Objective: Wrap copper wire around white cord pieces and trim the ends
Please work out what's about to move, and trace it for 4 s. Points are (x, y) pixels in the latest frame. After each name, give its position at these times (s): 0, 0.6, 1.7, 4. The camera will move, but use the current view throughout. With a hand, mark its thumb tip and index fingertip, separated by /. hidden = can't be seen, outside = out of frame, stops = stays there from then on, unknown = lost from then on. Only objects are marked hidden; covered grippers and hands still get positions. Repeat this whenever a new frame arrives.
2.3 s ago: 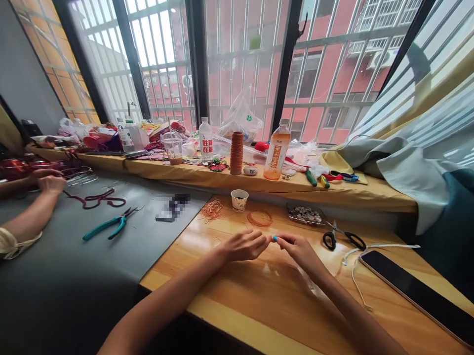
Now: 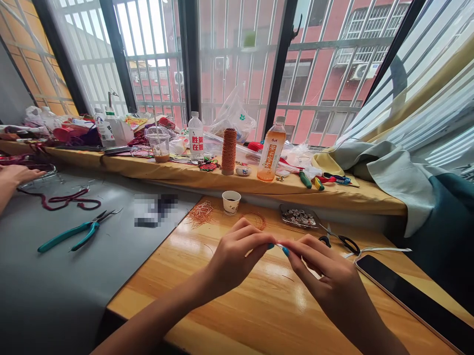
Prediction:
white cord piece: (315, 273) (309, 272) (278, 281) (274, 261)
left hand: (272, 244)/(280, 243) (266, 242)/(273, 244) (150, 214)/(139, 210) unknown
right hand: (290, 252)/(274, 244) (286, 252)/(274, 253) (261, 252)/(253, 254) (282, 276)/(275, 288)

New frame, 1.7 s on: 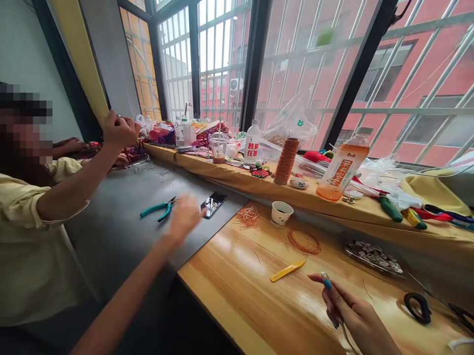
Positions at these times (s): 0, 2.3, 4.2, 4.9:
teal-handled pliers: (167, 206) hidden (325, 337) (304, 293)
white cord piece: (344, 327) (343, 302) hidden outside
right hand: (323, 284)/(307, 281) (355, 325)/(344, 335) unknown

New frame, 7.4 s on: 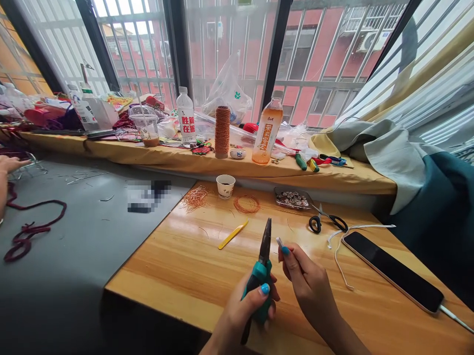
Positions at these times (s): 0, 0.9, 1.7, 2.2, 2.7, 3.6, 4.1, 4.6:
white cord piece: (281, 244) (274, 245) (274, 246) (273, 247) (272, 260) (271, 287) (294, 286) (278, 246)
left hand: (266, 285)/(275, 281) (268, 284)/(274, 276) (272, 286)/(275, 290) (272, 291)/(271, 298) (271, 301)/(272, 295) (269, 297)/(269, 295) (273, 297)/(277, 282) (274, 295)/(275, 280)
right hand: (285, 251)/(280, 266) (279, 254)/(270, 259) (279, 256)/(270, 260) (275, 256)/(267, 262) unknown

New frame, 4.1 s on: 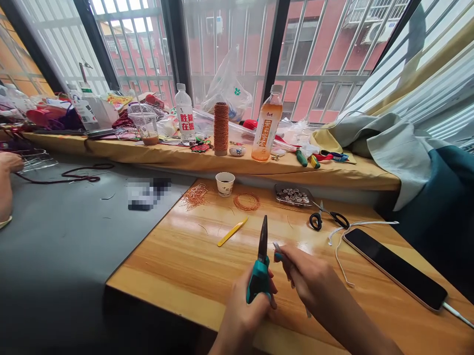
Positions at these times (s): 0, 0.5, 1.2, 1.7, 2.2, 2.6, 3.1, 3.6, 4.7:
teal-handled pliers: (260, 269) (260, 270) (261, 270) (266, 276) (271, 272) (267, 264) (270, 266) (268, 266) (256, 262)
white cord piece: (292, 283) (276, 243) (271, 244) (279, 250) (288, 250) (298, 283) (294, 277) (296, 273) (275, 244)
left hand: (271, 294)/(275, 279) (271, 292)/(274, 277) (268, 293)/(272, 284) (269, 300)/(271, 299) (269, 300)/(274, 296) (271, 295)/(274, 287) (272, 299)/(276, 288) (270, 300)/(282, 284) (258, 295)/(272, 279)
right hand: (287, 257)/(279, 267) (283, 255)/(272, 249) (285, 256)/(272, 245) (300, 264)/(278, 251) (308, 267)/(283, 255) (286, 256)/(280, 245) (298, 250)/(286, 256) (296, 251)/(284, 267) (288, 252)/(272, 250)

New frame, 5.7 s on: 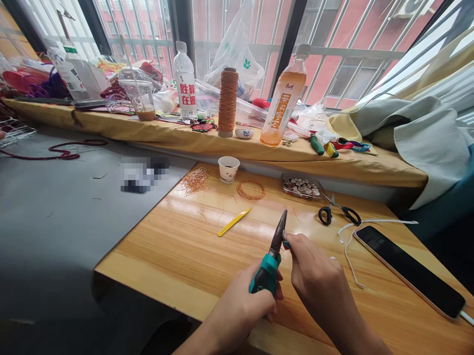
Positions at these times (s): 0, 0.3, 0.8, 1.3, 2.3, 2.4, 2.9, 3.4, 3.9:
white cord piece: (285, 238) (284, 239) (289, 242) (287, 235) (285, 234) (285, 234) (285, 234) (292, 229) (294, 228)
left hand: (271, 302)/(282, 284) (271, 295)/(278, 290) (272, 301)/(277, 298) (276, 298)/(278, 292) (272, 302)/(286, 282) (272, 301)/(286, 281) (273, 301)/(284, 278) (276, 304)/(287, 283) (276, 304)/(288, 287)
right hand: (301, 250)/(280, 239) (299, 253)/(278, 240) (301, 255)/(282, 246) (298, 247)/(281, 246) (294, 244)/(281, 248) (295, 245)/(280, 249) (298, 246)/(279, 241) (302, 239)/(287, 238) (303, 238)/(288, 235)

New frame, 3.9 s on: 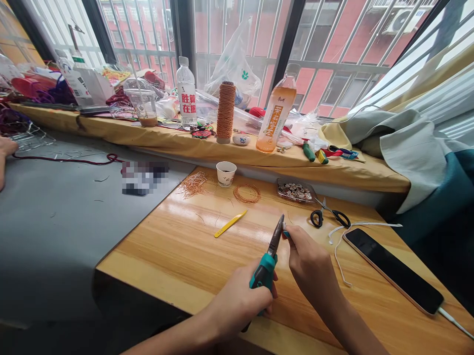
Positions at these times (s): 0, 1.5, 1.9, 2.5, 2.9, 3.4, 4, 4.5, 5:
teal-handled pliers: (267, 263) (290, 244) (289, 204) (271, 208) (263, 210) (265, 222) (276, 231) stops
white cord piece: (284, 228) (328, 224) (326, 187) (293, 192) (282, 198) (290, 214) (301, 212) (291, 212) (289, 212)
left hand: (267, 298)/(278, 283) (288, 271)/(289, 263) (279, 230)/(285, 219) (270, 229)/(272, 222) (261, 232)/(262, 227) (263, 250)/(266, 242) (275, 267)/(289, 247) (276, 267)/(291, 245) (278, 269)/(290, 245)
right hand: (292, 237)/(279, 235) (266, 267)/(264, 227) (264, 219)/(261, 202) (253, 218)/(257, 221) (247, 216)/(252, 223) (295, 205)/(300, 177) (308, 207)/(293, 208) (303, 217)/(284, 211) (305, 219)/(284, 212)

